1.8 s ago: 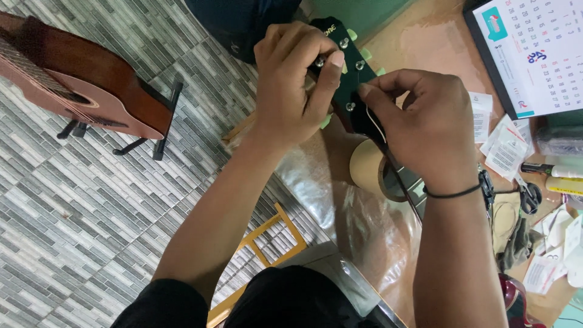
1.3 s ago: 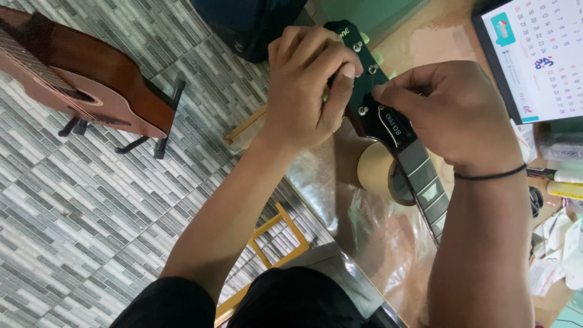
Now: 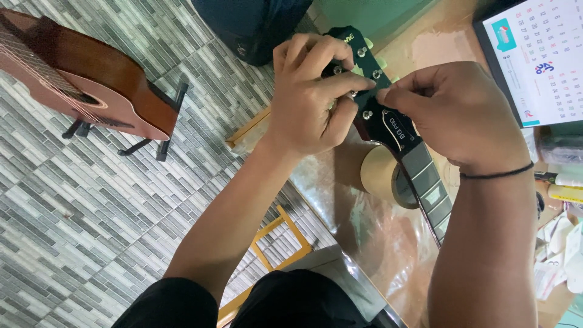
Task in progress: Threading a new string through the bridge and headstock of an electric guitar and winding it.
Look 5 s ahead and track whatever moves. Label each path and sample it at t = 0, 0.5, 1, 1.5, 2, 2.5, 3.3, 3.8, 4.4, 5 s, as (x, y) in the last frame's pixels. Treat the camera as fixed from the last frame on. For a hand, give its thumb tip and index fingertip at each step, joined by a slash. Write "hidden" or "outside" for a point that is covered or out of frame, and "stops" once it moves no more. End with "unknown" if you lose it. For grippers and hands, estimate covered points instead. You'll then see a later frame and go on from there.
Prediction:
thin steel guitar string: (377, 88) (376, 88) (377, 87) (376, 87) (376, 88) (375, 89) (382, 89) (400, 98) (374, 89) (392, 97)
left hand: (348, 93)/(371, 85) (346, 90)/(369, 87) (346, 89)/(369, 87) (348, 89)/(369, 85) (348, 90)/(369, 84) (347, 88)/(370, 85) (330, 65)/(329, 24) (332, 72)/(317, 36) (377, 82)/(371, 81) (373, 56)/(375, 66)
right hand: (382, 94)/(388, 115) (382, 95)/(385, 117) (383, 90)/(387, 112) (383, 89)/(388, 111) (382, 94)/(384, 113) (381, 92)/(383, 110) (383, 92)/(392, 101) (403, 108)/(411, 105) (376, 102)/(379, 110) (390, 126)/(409, 110)

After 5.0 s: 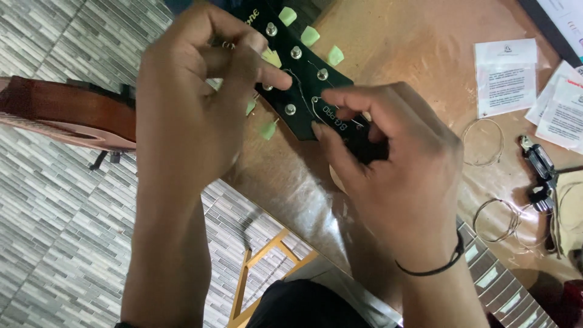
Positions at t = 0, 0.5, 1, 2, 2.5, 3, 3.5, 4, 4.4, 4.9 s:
thin steel guitar string: (300, 88) (306, 104) (297, 104) (292, 103) (292, 105) (292, 101) (293, 103) (284, 98) (284, 89) (291, 89)
left hand: (254, 44)/(257, 57) (252, 12)/(261, 30) (274, 44)/(269, 67) (275, 57)/(274, 64) (275, 54)/(276, 62) (279, 53)/(277, 58) (284, 61)/(283, 57) (296, 67)/(297, 45) (296, 66)/(281, 61) (277, 50)/(285, 31)
right hand: (319, 122)/(329, 99) (331, 130)/(333, 127) (330, 133)/(334, 135) (334, 139)/(334, 140) (332, 142)/(335, 143) (331, 140)/(329, 144) (331, 138)/(332, 142) (347, 107)/(347, 97) (309, 65)/(308, 64) (321, 54)/(315, 65)

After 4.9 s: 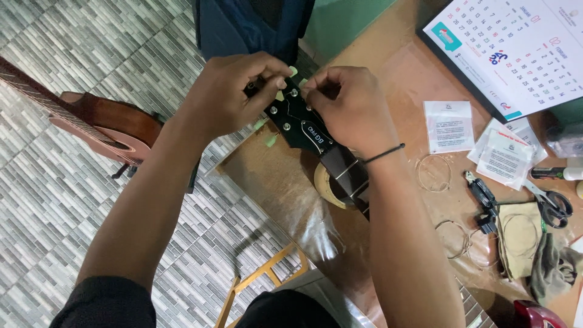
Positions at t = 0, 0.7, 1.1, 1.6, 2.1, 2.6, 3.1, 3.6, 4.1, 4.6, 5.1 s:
thin steel guitar string: (289, 109) (295, 108) (296, 104) (295, 101) (298, 96) (301, 95) (301, 99) (299, 97) (306, 96) (294, 101) (296, 102)
left hand: (282, 83)/(288, 73) (290, 100)/(278, 105) (291, 97)/(277, 109) (288, 97)/(286, 95) (296, 110)/(294, 108) (295, 110)/(295, 107) (299, 110)/(300, 108) (300, 103)/(297, 97) (301, 106)/(299, 104) (289, 105)/(291, 104) (290, 105)/(293, 105)
right hand: (310, 91)/(306, 97) (313, 83)/(310, 81) (302, 79)/(299, 80) (306, 83)/(310, 89) (308, 79)/(313, 88) (311, 76)/(313, 87) (313, 80)/(312, 88) (302, 91)/(304, 96) (325, 55)/(313, 67) (314, 94)/(304, 76) (305, 85)/(302, 86)

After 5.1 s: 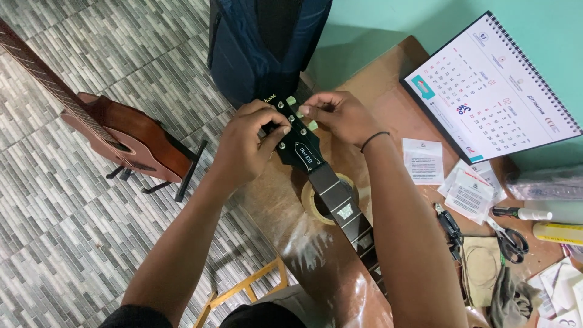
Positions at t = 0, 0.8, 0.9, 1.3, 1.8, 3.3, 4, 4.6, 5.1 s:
thin steel guitar string: (291, 127) (291, 127) (291, 127) (291, 127) (291, 126) (291, 126) (291, 126) (287, 122) (286, 115)
left hand: (287, 129)/(289, 129) (285, 127)/(287, 129) (286, 127)/(288, 129) (286, 129)/(287, 129) (287, 127)/(287, 126) (288, 127)/(288, 126) (287, 126)/(287, 128) (282, 121)/(282, 124) (279, 114)/(282, 117)
right hand: (301, 113)/(299, 114) (300, 103)/(298, 117) (302, 102)/(299, 119) (300, 113)/(298, 115) stops

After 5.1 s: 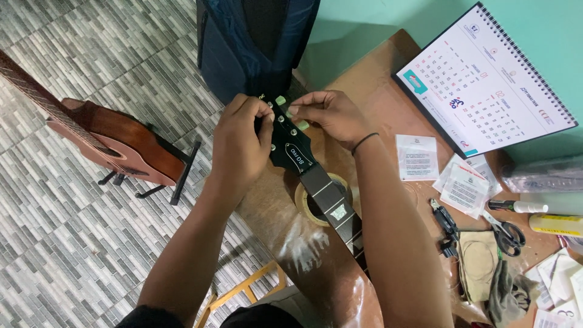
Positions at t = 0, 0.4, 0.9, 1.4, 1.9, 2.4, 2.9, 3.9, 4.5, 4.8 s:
left hand: (268, 116)/(271, 119) (268, 116)/(270, 118) (269, 116)/(271, 118) (269, 115)/(270, 118) (268, 113)/(270, 117) (278, 108)/(279, 109) (275, 108)/(276, 109) (278, 109)/(275, 109) (278, 106)/(274, 110) (281, 105)/(278, 109)
right hand: (288, 112)/(288, 108) (286, 110)/(288, 110) (289, 112)/(288, 109) (289, 113)/(288, 107) (291, 112)/(286, 109) (290, 117)/(287, 110) (288, 109)/(287, 110) (284, 107)/(292, 119) (294, 109)/(297, 116) (299, 107)/(300, 118)

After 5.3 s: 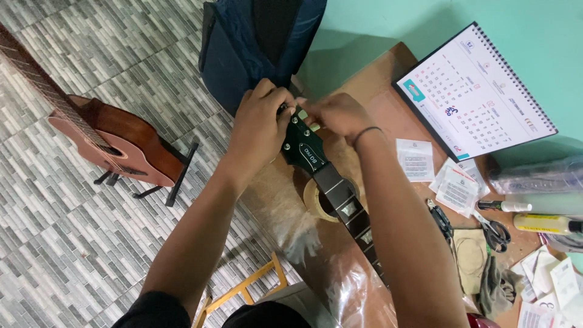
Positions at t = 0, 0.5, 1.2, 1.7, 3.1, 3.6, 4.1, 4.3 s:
thin steel guitar string: (294, 115) (294, 115) (294, 114) (311, 150) (294, 111) stops
right hand: (297, 102)/(305, 122) (299, 107)/(304, 119) (307, 112)/(301, 112) (329, 174)/(334, 173) (309, 106)/(313, 121) (311, 111)/(304, 109) (306, 110)/(309, 122) (303, 119)/(305, 117)

